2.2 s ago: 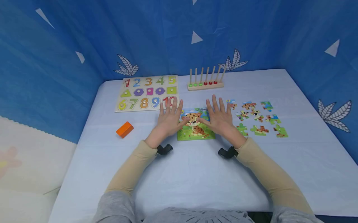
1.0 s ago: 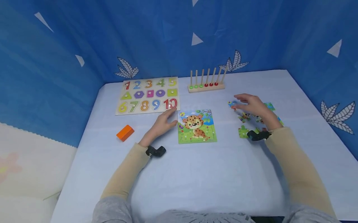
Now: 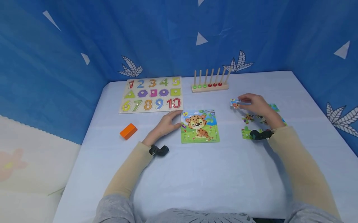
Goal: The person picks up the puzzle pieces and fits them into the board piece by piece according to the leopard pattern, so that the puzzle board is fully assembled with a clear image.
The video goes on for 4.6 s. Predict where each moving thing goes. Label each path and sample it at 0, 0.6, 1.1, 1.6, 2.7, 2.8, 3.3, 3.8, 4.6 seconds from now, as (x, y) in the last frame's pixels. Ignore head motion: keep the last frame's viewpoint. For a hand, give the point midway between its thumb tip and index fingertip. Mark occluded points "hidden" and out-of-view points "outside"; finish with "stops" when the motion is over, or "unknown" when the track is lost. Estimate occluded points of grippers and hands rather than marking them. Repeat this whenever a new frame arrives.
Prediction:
sky puzzle piece with yellow spot and leopard ear: (235, 103) (196, 112) (188, 116) stops
leopard forehead puzzle piece: (254, 108) (254, 108) (254, 108) (254, 108) (254, 108) (254, 108) (254, 109) (254, 108) (204, 115)
right hand: (239, 102) (199, 110) (190, 116) (189, 116) (227, 98) (240, 98) (259, 106) (259, 107) (209, 113)

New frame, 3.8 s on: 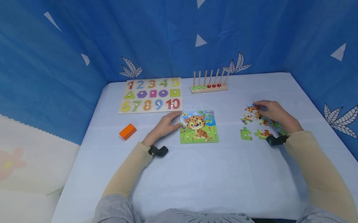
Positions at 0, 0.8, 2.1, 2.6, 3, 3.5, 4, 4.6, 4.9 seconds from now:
leopard forehead puzzle piece: (252, 109) (203, 115) (197, 116) stops
blue corner puzzle piece with leaves: (272, 109) (272, 109) (272, 109) (272, 109) (272, 109) (272, 109) (272, 110) (271, 103) (241, 100)
right hand: (257, 107) (208, 114) (194, 119) (217, 102) (271, 101) (275, 108) (277, 110) (275, 102) (246, 100)

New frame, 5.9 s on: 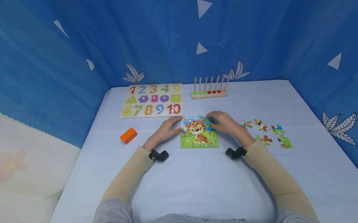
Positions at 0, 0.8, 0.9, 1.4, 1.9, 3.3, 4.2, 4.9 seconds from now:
green edge puzzle piece with leopard cheek: (247, 124) (247, 124) (247, 124) (246, 125) (246, 124) (190, 128) stops
right hand: (208, 122) (211, 115) (219, 111) (249, 121) (249, 123) (190, 131) stops

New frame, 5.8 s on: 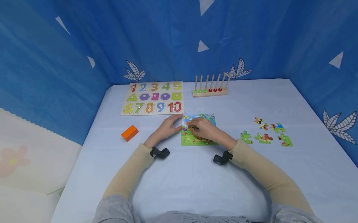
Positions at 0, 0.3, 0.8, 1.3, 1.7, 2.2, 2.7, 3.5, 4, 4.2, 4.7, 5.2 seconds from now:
leopard face puzzle piece: (261, 123) (261, 123) (261, 123) (261, 123) (262, 122) (262, 123) (241, 112) (200, 127) stops
right hand: (189, 129) (190, 128) (246, 112) (263, 123) (265, 124) (267, 123) (245, 113) (201, 128) (197, 129) (197, 130) (197, 130) (205, 120)

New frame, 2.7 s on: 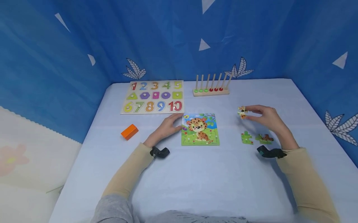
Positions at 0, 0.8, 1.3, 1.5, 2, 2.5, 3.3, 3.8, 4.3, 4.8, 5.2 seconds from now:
leopard face puzzle piece: (242, 112) (200, 126) stops
blue-green puzzle piece with tail tip: (279, 129) (279, 129) (279, 129) (279, 129) (279, 129) (279, 129) (279, 128) (279, 127) (279, 127) (277, 123) (229, 117)
right hand: (246, 113) (201, 128) (198, 129) (197, 129) (198, 129) (205, 119) (283, 126) (283, 125) (285, 127) (282, 123) (235, 119)

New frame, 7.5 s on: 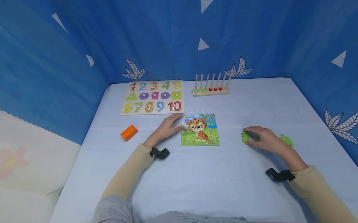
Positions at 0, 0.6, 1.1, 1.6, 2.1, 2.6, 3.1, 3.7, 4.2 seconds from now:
green grass corner puzzle piece: (246, 137) (211, 133) (189, 138) stops
green puzzle piece with leopard paws: (264, 138) (264, 138) (264, 138) (264, 138) (264, 138) (264, 138) (264, 138) (264, 138) (233, 132)
right hand: (246, 138) (211, 132) (188, 139) (186, 138) (186, 138) (187, 135) (251, 126) (268, 139) (235, 133)

